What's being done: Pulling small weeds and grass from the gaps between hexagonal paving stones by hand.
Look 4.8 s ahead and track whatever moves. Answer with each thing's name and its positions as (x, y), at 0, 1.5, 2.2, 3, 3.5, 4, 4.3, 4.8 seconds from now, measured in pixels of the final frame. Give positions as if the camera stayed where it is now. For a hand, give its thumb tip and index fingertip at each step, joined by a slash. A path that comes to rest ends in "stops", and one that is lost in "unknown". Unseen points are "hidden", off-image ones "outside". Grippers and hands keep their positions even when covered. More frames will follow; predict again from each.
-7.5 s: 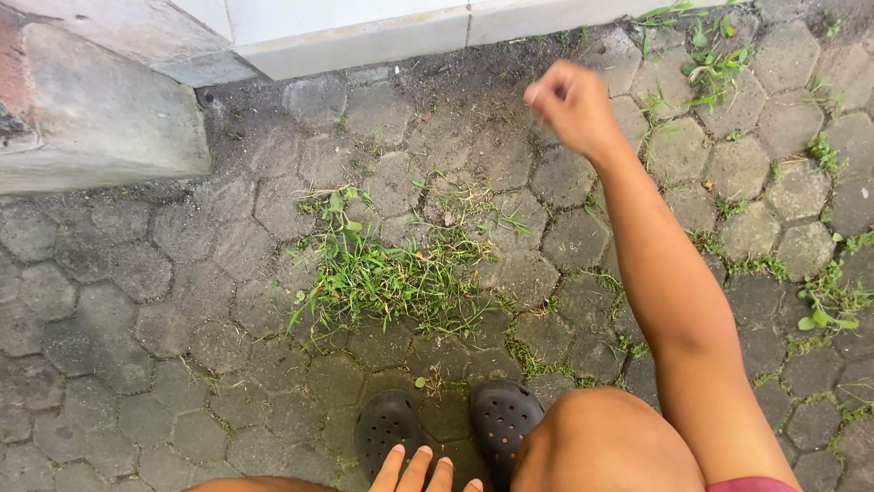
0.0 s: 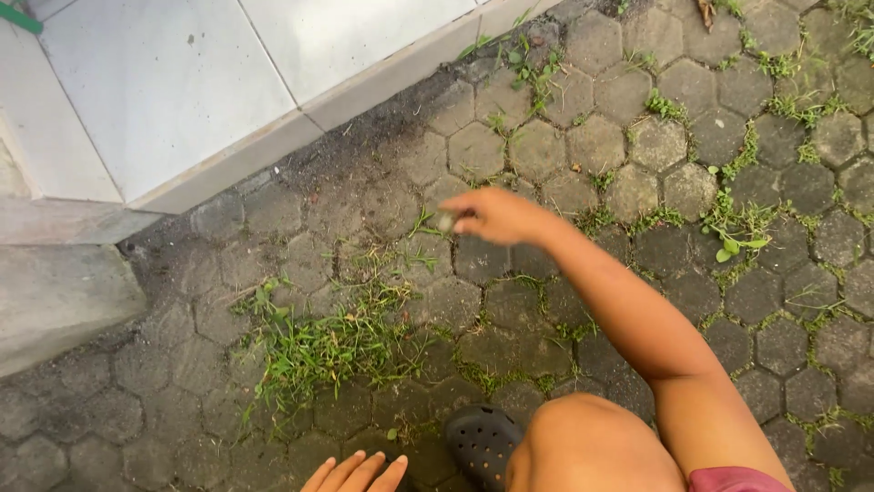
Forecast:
small white scrap: (445, 221) (405, 263) stops
left hand: (418, 487)/(406, 450) outside/(408, 478) outside/(409, 478) outside/(409, 477) outside/(408, 478) outside/(410, 477) outside/(407, 478) outside/(407, 465)
right hand: (456, 227)/(435, 211) (473, 220)/(473, 229) (475, 222)/(483, 217) (475, 197)/(479, 178) (497, 161)/(497, 166) (486, 180)/(494, 185) (473, 174)/(487, 182) (498, 143)/(508, 129)

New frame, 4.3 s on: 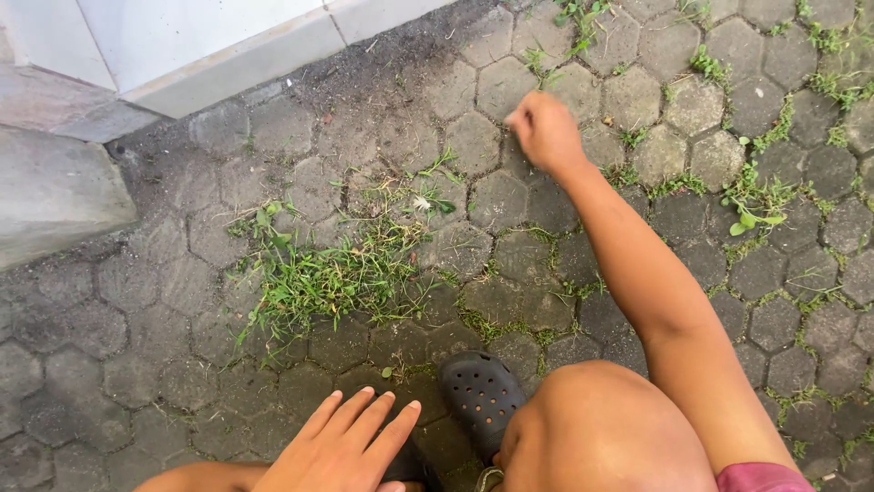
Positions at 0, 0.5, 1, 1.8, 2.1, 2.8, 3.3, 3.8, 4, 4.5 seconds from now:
left hand: (407, 488)/(413, 410) (420, 454)/(412, 398) (416, 435)/(408, 393) (414, 465)/(412, 398) (397, 470)/(408, 403) outside/(500, 445) (436, 467)/(471, 415) (428, 469)/(461, 416) (425, 470)/(458, 414) (432, 463)/(463, 410)
right hand: (506, 115)/(519, 126) (534, 86)/(547, 72) (523, 74)/(537, 49) (437, 207)/(413, 187) (525, 194)/(525, 195) (598, 207)/(649, 178) (602, 190)/(624, 183) (628, 189)/(624, 189) (676, 166)/(668, 180) (587, 188)/(621, 174)

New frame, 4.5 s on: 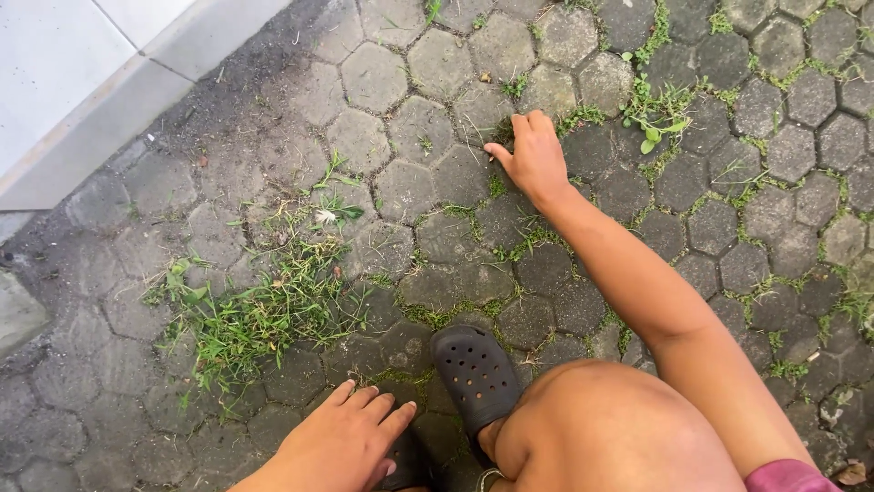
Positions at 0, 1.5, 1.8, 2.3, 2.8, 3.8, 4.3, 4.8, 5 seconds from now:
dark green weed clump: (504, 133) (510, 132) (536, 109) hidden hidden hidden hidden hidden hidden
right hand: (486, 148)/(514, 124) (506, 140)/(516, 131) (548, 112)/(538, 123) (446, 215)/(431, 166) (474, 229)/(482, 226) (468, 202)/(456, 204) (454, 196)/(456, 196) (457, 216)/(443, 209) (463, 203)/(463, 206)

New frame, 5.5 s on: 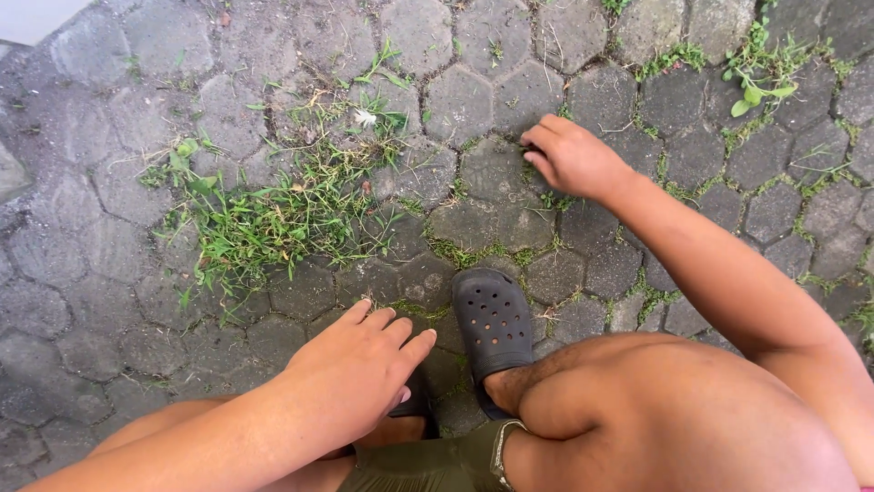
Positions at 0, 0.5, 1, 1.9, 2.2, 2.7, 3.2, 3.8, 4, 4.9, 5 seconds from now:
thin weed sprig: (554, 201) (554, 201) (532, 176) (538, 178) hidden hidden hidden hidden hidden hidden hidden
tiny green weed tuft: (457, 189) (457, 189) (457, 189) (457, 189) (457, 189) hidden hidden hidden hidden (408, 201) (406, 203)
left hand: (409, 395)/(430, 334) (410, 397)/(433, 337) (409, 399)/(434, 342) (411, 403)/(434, 343) (409, 407)/(429, 346) (404, 404)/(424, 342) (394, 396)/(426, 343) (399, 398)/(422, 348) (395, 408)/(425, 345) stops
right hand: (526, 157)/(525, 145) (528, 168)/(536, 173) (531, 190)/(536, 161) (538, 154)/(540, 154) (474, 146)/(472, 148) (461, 204)/(449, 181) (456, 205)/(457, 192) (422, 183)/(430, 192) (417, 199)/(383, 165) (419, 206)/(428, 209) (419, 209)/(413, 206)

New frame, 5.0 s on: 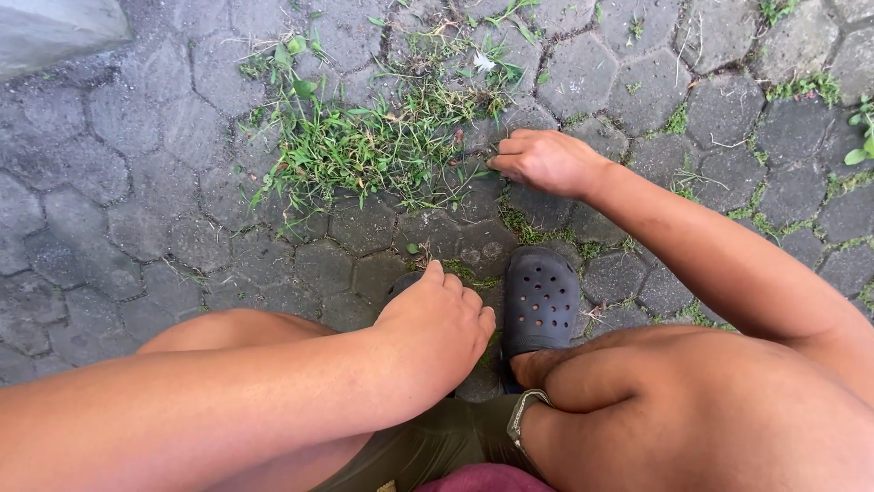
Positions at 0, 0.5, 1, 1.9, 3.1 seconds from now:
tiny green weed tuft: (489, 164) (487, 163) (482, 90) hidden hidden
left hand: (458, 356)/(489, 307) (454, 359)/(491, 307) (458, 352)/(492, 303) (436, 379)/(464, 351) (474, 453)/(512, 374)
right hand: (504, 172)/(497, 168) (500, 165)/(505, 167) (506, 101)/(483, 60) (535, 259)/(535, 215) (531, 233)/(532, 231)

